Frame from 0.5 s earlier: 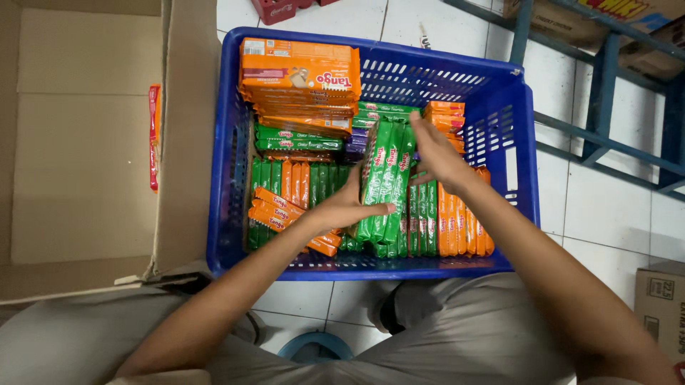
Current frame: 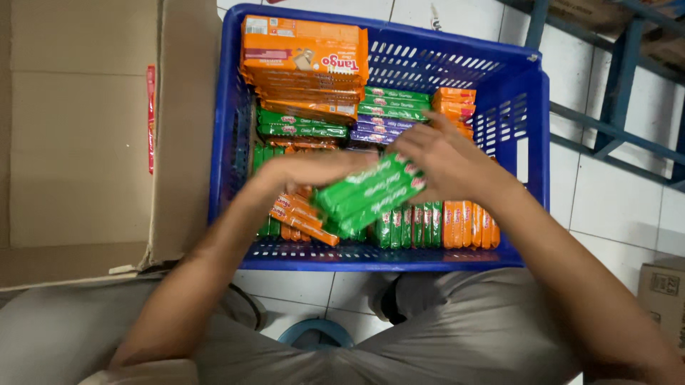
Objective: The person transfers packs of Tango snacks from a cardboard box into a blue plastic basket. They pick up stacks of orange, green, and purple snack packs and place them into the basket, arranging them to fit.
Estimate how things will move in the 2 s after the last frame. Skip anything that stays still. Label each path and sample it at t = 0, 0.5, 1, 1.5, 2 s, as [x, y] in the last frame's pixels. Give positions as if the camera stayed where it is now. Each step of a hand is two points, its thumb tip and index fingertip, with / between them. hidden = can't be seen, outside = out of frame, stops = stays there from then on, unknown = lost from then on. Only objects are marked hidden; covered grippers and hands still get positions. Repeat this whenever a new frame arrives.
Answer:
stack of green Tango snack packs: [369, 194] [375, 140] [360, 176] [364, 194] [360, 202]
left hand: [390, 167]/[381, 160] [401, 151]/[354, 134] [379, 181]/[339, 164] [374, 209]/[345, 181] [304, 216]/[292, 192]
right hand: [400, 202]/[389, 154] [376, 186]/[403, 170] [351, 220]/[378, 187] [369, 192]/[371, 162] [380, 183]/[349, 157]

